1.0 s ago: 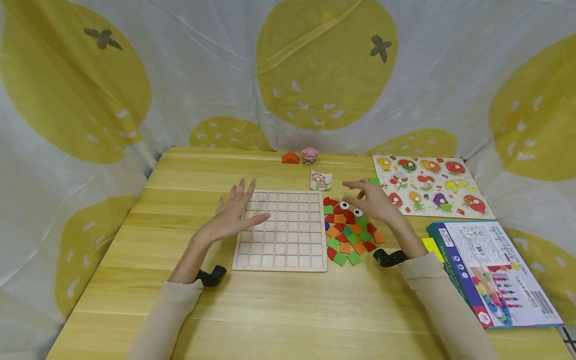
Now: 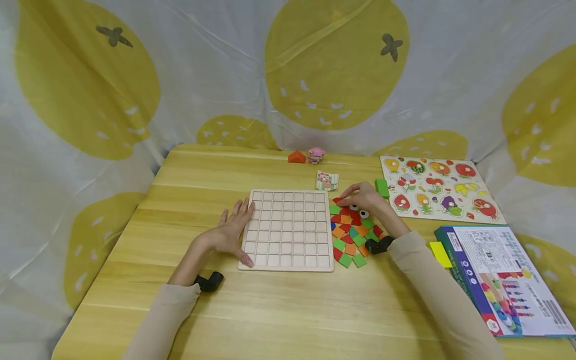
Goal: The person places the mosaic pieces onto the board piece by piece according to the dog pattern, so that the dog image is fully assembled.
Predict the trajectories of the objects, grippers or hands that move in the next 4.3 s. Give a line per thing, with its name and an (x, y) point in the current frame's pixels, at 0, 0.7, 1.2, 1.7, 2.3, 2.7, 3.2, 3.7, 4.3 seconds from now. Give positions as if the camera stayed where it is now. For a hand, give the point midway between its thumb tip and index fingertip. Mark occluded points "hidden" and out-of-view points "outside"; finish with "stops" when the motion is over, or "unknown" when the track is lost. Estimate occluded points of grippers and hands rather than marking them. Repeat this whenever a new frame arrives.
red quarter-circle tile: (337, 200) (339, 198) (323, 195) (289, 193) (290, 195) stops
right hand: (334, 200) (333, 200) (317, 197) (284, 195) (283, 196) (282, 198) (298, 195) (357, 222) (358, 225)

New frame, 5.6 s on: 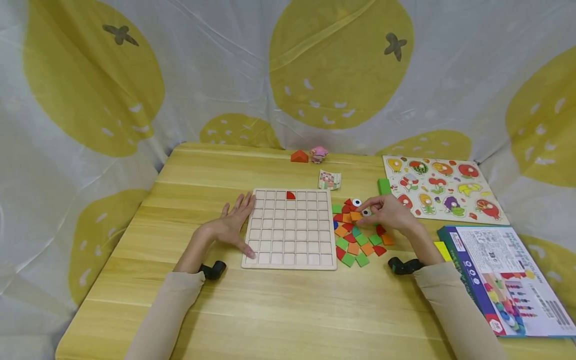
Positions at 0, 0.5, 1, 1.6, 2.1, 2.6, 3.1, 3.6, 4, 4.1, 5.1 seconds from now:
orange square tile: (356, 216) (286, 196) (281, 195) stops
red quarter-circle tile: (358, 218) (358, 218) (358, 218) (358, 218) (357, 217) (340, 205) (275, 194) stops
right hand: (350, 218) (283, 199) (275, 196) (326, 198) (352, 218) (334, 207) (269, 196) (265, 194) (266, 194) (269, 193) (346, 209)

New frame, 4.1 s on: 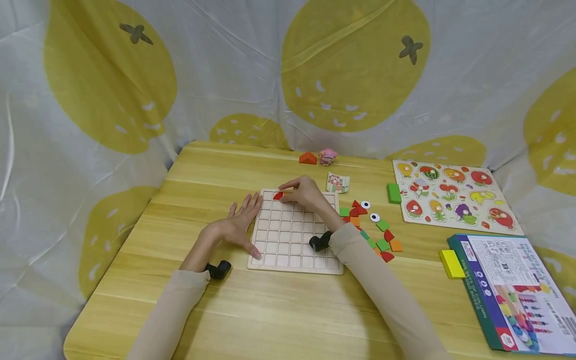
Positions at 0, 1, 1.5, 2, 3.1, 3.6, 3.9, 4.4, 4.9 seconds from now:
red quarter-circle tile: (362, 210) (362, 211) (358, 206) (272, 205) (266, 205) stops
right hand: (277, 194) (354, 212) (349, 208) (266, 206) (262, 205) (293, 193) (344, 197) (360, 207) (356, 207)

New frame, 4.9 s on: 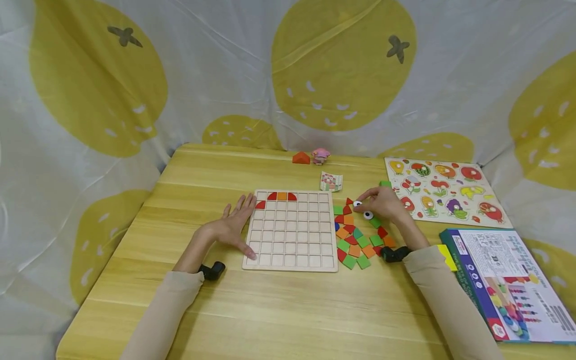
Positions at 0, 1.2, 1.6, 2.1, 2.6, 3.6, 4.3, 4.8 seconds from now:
white eye tile: (357, 204) (272, 204) stops
green square tile: (375, 222) (375, 222) (375, 222) (375, 222) (377, 222) (364, 214) (263, 213) (260, 214)
right hand: (349, 205) (266, 205) (264, 205) (293, 200) (364, 223) (359, 217) (259, 214) (254, 215)

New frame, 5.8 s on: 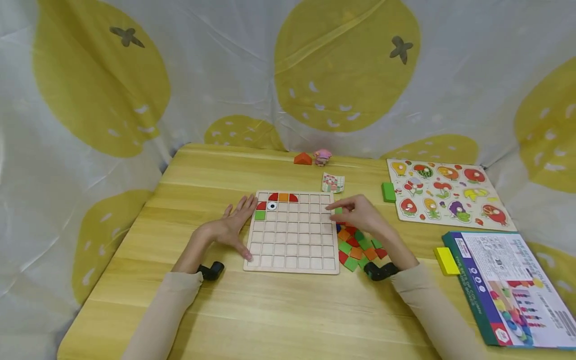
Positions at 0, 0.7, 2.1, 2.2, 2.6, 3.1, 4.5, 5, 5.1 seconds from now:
red quarter-circle tile: hidden (348, 212) (354, 214) (354, 213) (353, 208) (299, 213) (258, 225) stops
right hand: (322, 214) (344, 209) (349, 213) (348, 213) (346, 212) (291, 215) (250, 226) (295, 211) (320, 210)

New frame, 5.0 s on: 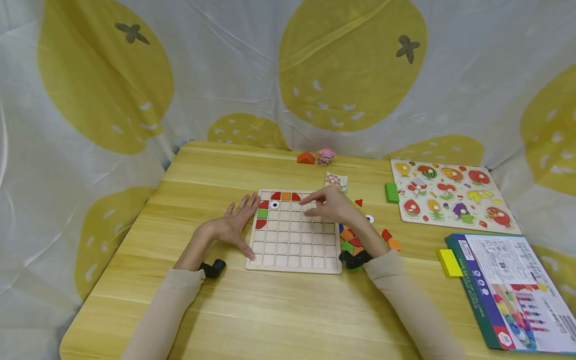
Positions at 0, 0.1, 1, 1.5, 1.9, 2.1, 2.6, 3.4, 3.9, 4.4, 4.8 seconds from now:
red triangle tile: (359, 202) (359, 202) (360, 202) (357, 200) (316, 202) (293, 203) (285, 205) stops
right hand: (298, 210) (322, 210) (357, 210) (351, 203) (311, 204) (288, 206) (280, 206) (286, 202) (347, 223) (351, 229) (353, 231)

